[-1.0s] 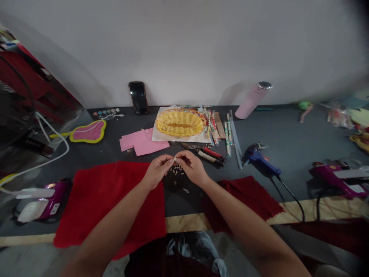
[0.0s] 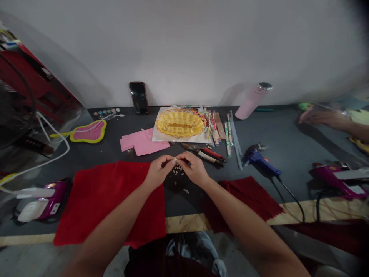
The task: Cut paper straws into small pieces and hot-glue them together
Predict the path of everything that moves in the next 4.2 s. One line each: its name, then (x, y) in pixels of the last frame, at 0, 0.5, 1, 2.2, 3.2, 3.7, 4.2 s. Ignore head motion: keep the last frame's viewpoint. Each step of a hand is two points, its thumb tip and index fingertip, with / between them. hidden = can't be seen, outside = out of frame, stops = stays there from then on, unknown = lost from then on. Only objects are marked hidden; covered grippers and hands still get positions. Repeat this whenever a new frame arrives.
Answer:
shears with red and white handles: (202, 152) (202, 152) (202, 152) (202, 152) (202, 152) (216, 142) hidden
thin pale straw stick: (175, 159) (175, 160) (174, 160) (171, 160) (163, 154) (162, 151) (160, 152)
left hand: (175, 162)/(176, 162) (176, 163)/(177, 165) (175, 163)/(176, 165) (173, 161)/(174, 165) (166, 156)/(166, 158) (163, 152)/(165, 151) (161, 152)/(164, 152)
right hand: (178, 160)/(176, 161) (179, 161)/(174, 160) (178, 162)/(174, 161) (183, 159)/(177, 154) (204, 158)/(204, 153) (214, 152)/(213, 149) unknown

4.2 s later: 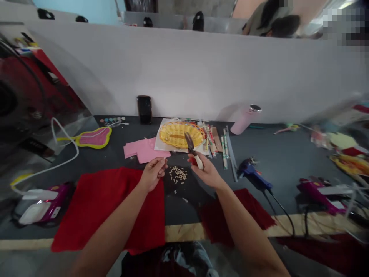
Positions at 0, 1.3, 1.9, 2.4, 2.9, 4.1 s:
left hand: (164, 160)/(166, 161) (166, 163)/(166, 167) (166, 164)/(166, 165) (166, 164)/(167, 166) (165, 164)/(164, 171) (166, 165)/(167, 166)

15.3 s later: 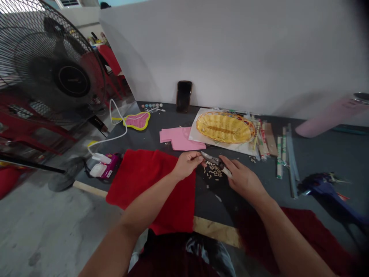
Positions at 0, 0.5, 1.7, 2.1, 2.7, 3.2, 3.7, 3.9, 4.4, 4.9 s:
shears with red and white handles: (222, 165) (221, 167) (239, 133) (229, 125) (225, 128) (231, 129) stops
thin pale straw stick: (200, 156) (199, 158) (199, 150) (201, 151) (199, 152) (207, 162) (212, 166) (212, 165) (212, 165) (214, 169)
left hand: (205, 157)/(206, 162) (205, 158)/(203, 164) (201, 153)/(201, 155) (201, 153)/(202, 155) (201, 154)/(203, 157) (209, 165)/(210, 165) (211, 168)/(212, 168) (210, 168)/(212, 169) (208, 166)/(210, 170) (210, 171)/(212, 174)
right hand: (231, 174)/(220, 156) (230, 174)/(218, 156) (233, 142)/(242, 130) (224, 132)/(234, 124) (224, 135)/(229, 128) (226, 162)/(222, 162) (217, 168)/(213, 169) (217, 167)/(213, 169) (217, 165)/(215, 170) (217, 169)/(217, 177)

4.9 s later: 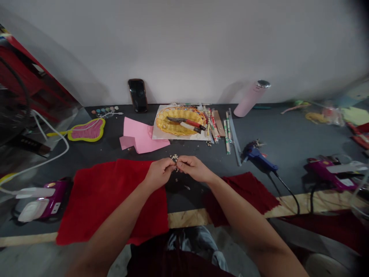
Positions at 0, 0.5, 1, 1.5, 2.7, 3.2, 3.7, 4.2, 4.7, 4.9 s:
thin pale straw stick: (176, 163) (174, 163) (168, 156) stops
left hand: (174, 166)/(176, 169) (174, 165)/(174, 169) (168, 157)/(169, 160) (166, 154)/(166, 156) (167, 155)/(169, 151) stops
right hand: (177, 163)/(180, 171) (178, 162)/(179, 169) (181, 157)/(181, 160) (186, 156)/(180, 156) (189, 157)/(182, 159) (185, 159)/(183, 159) stops

